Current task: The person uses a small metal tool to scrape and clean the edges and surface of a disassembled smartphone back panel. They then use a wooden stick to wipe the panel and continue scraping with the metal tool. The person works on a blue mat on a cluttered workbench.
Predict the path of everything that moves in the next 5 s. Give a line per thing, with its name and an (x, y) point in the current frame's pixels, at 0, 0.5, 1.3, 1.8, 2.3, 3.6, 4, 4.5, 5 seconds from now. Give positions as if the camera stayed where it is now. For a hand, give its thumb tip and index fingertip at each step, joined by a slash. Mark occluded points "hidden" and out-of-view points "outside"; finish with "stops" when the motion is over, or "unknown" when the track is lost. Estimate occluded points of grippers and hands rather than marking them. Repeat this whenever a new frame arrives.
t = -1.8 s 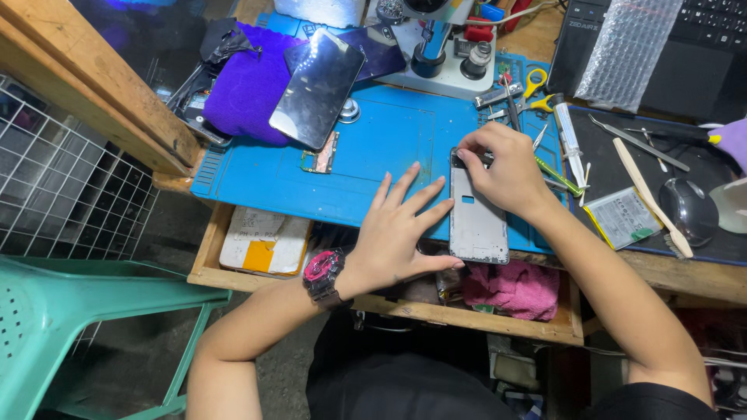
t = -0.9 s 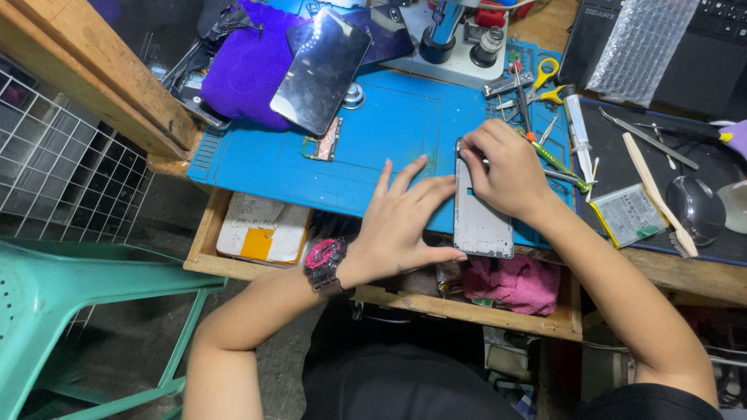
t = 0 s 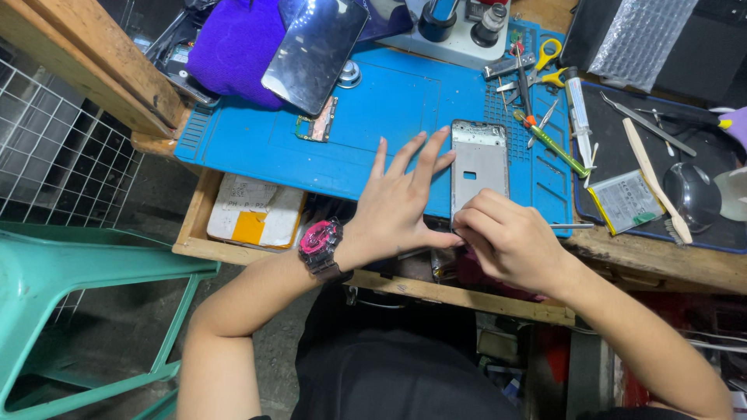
gray smartphone back panel: (480, 175) (476, 186) (462, 157) (461, 174) (458, 173) (464, 172) (474, 181) (478, 183) (475, 192)
thin metal scraping tool: (563, 225) (552, 141) (534, 183) (544, 147) (537, 141) (552, 194) (560, 215) (568, 218) (564, 235)
left hand: (458, 246)/(444, 138) (458, 242)/(436, 140) (442, 233)/(423, 136) (444, 233)/(427, 135) (440, 231)/(424, 133) (453, 246)/(432, 142) (464, 255)/(447, 152) (470, 255)/(455, 156) (464, 263)/(445, 162)
right hand: (464, 234)/(460, 224) (461, 122)/(463, 117) (438, 204)/(436, 194) (459, 119)/(459, 116) (449, 116)/(451, 113) (452, 182)/(456, 176) (460, 210)/(462, 204) (467, 207)/(470, 201) (464, 230)/(462, 224)

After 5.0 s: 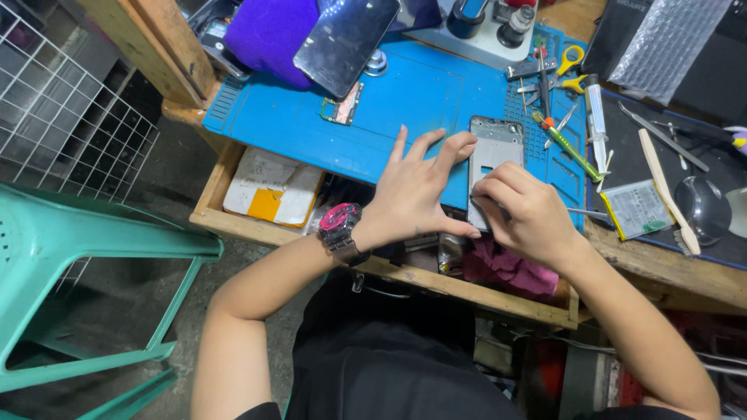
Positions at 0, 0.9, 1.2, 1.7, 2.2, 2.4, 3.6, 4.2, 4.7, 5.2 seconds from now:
gray smartphone back panel: (494, 166) (493, 172) (491, 173) (478, 168) (490, 161) (493, 161) (506, 163) (505, 151) (512, 146) (501, 145)
thin metal scraping tool: (577, 211) (578, 221) (583, 213) (564, 207) (574, 202) (576, 204) (595, 205) (589, 187) (592, 184) (577, 181)
left hand: (476, 236)/(469, 135) (475, 241)/(465, 139) (475, 241)/(464, 138) (468, 244)/(452, 139) (475, 235)/(460, 131) (477, 235)/(462, 132) (484, 238)/(481, 146) (484, 227)/(480, 138) (489, 216)/(483, 130) (478, 213)/(472, 124)
right hand: (479, 202)/(479, 195) (478, 212)/(478, 204) (481, 201)/(483, 193) (467, 199)/(469, 191) (476, 197)/(478, 189) (479, 201)/(480, 192) (493, 195)/(494, 188) (488, 180)/(493, 173) (493, 182)/(497, 173) (483, 181)/(485, 174)

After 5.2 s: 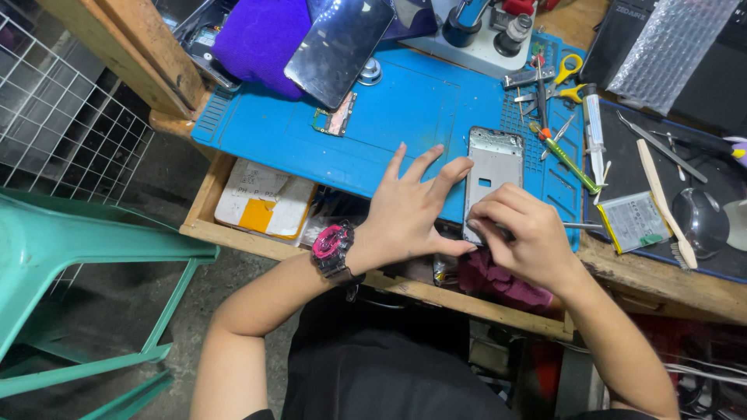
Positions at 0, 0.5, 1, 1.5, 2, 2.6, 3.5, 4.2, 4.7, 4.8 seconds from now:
gray smartphone back panel: (494, 182) (488, 178) (496, 189) (499, 195) (495, 194) (494, 193) (491, 198) (492, 201) (497, 202) (498, 208)
thin metal scraping tool: (572, 225) (568, 226) (578, 237) (592, 244) (579, 229) (577, 228) (575, 239) (574, 243) (577, 257) (577, 260)
left hand: (471, 250)/(464, 160) (465, 251)/(459, 162) (471, 258)/(466, 169) (475, 266)/(469, 176) (476, 266)/(469, 175) (476, 265)/(469, 175) (471, 271)/(465, 181) stops
right hand: (475, 219)/(478, 213) (470, 211)/(473, 205) (477, 231)/(478, 222) (487, 225)/(490, 217) (480, 207)/(483, 201) (480, 206)/(483, 200) (476, 218)/(479, 211) (477, 219)/(480, 213) (475, 236)/(478, 233) (477, 249)/(480, 245)

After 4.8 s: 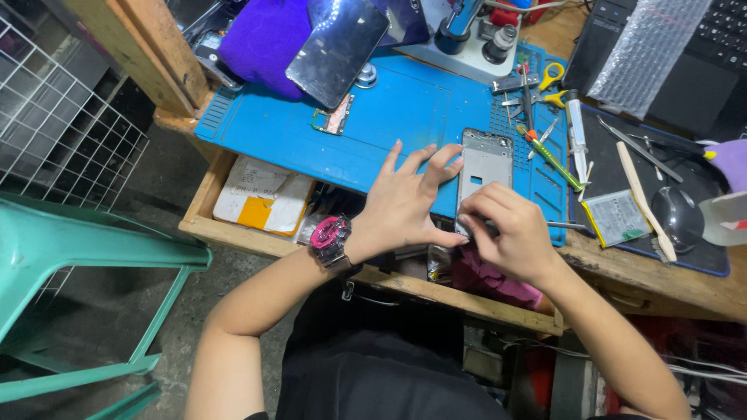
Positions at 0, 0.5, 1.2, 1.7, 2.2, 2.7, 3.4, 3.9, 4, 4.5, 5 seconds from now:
gray smartphone back panel: (484, 182) (489, 184) (492, 179) (490, 175) (488, 175) (486, 175) (490, 181) (495, 180) (495, 179) (504, 177) (511, 155)
thin metal scraping tool: (557, 224) (559, 219) (572, 226) (563, 224) (558, 225) (557, 229) (562, 231) (567, 219) (569, 215) outside outside
left hand: (462, 245)/(456, 156) (465, 244)/(460, 157) (465, 243)/(466, 154) (473, 239)/(461, 151) (468, 237)/(462, 152) (467, 236)/(457, 151) (468, 242)/(465, 158) (473, 244)/(467, 157) (475, 243)/(467, 155) (479, 231)/(474, 156) (509, 235)/(491, 146)
right hand: (465, 219)/(467, 214) (470, 230)/(470, 222) (483, 217)/(484, 210) (472, 216)/(474, 210) (470, 220)/(469, 213) (469, 216)/(471, 211) (470, 226)/(471, 219) (478, 230)/(475, 223) (477, 231)/(476, 223) outside (743, 10)/outside

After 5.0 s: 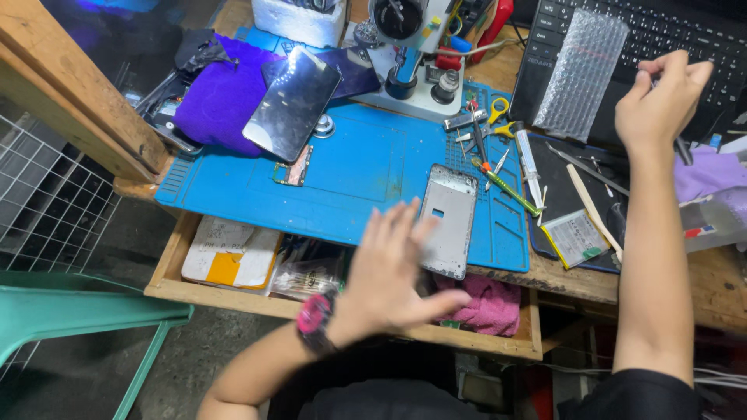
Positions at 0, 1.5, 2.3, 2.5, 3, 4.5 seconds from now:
gray smartphone back panel: (449, 222) (424, 211) (430, 228) (434, 229) (440, 231) (412, 220)
thin metal scraping tool: (683, 149) (475, 196) (478, 208) (481, 210) (492, 210) (466, 194)
left hand: (460, 301)/(428, 217) (406, 247)/(377, 164) (406, 259)/(369, 176) (408, 260)/(371, 177) (412, 260)/(382, 177) (395, 246)/(354, 169)
right hand: (646, 66)/(648, 59) (396, 197)/(395, 191) (395, 220)/(394, 213) (401, 230)/(397, 220) (411, 220)/(410, 212) (388, 202)/(389, 194)

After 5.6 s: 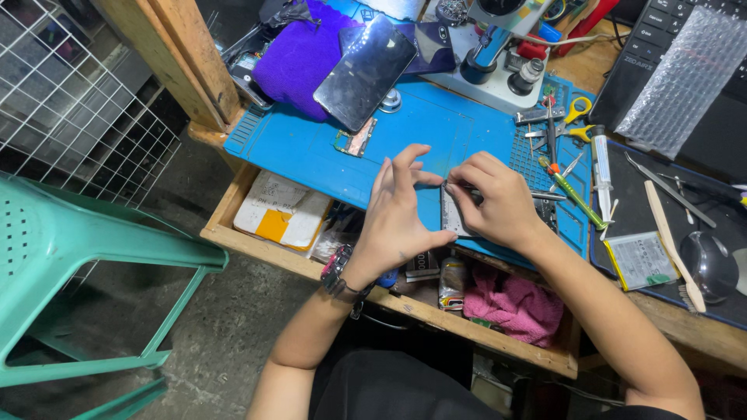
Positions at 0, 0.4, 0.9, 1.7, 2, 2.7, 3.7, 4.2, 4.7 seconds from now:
thin metal scraping tool: (543, 196) (540, 195) (542, 197) (536, 192) (538, 191) (548, 203) (541, 208) (549, 211) (542, 211)

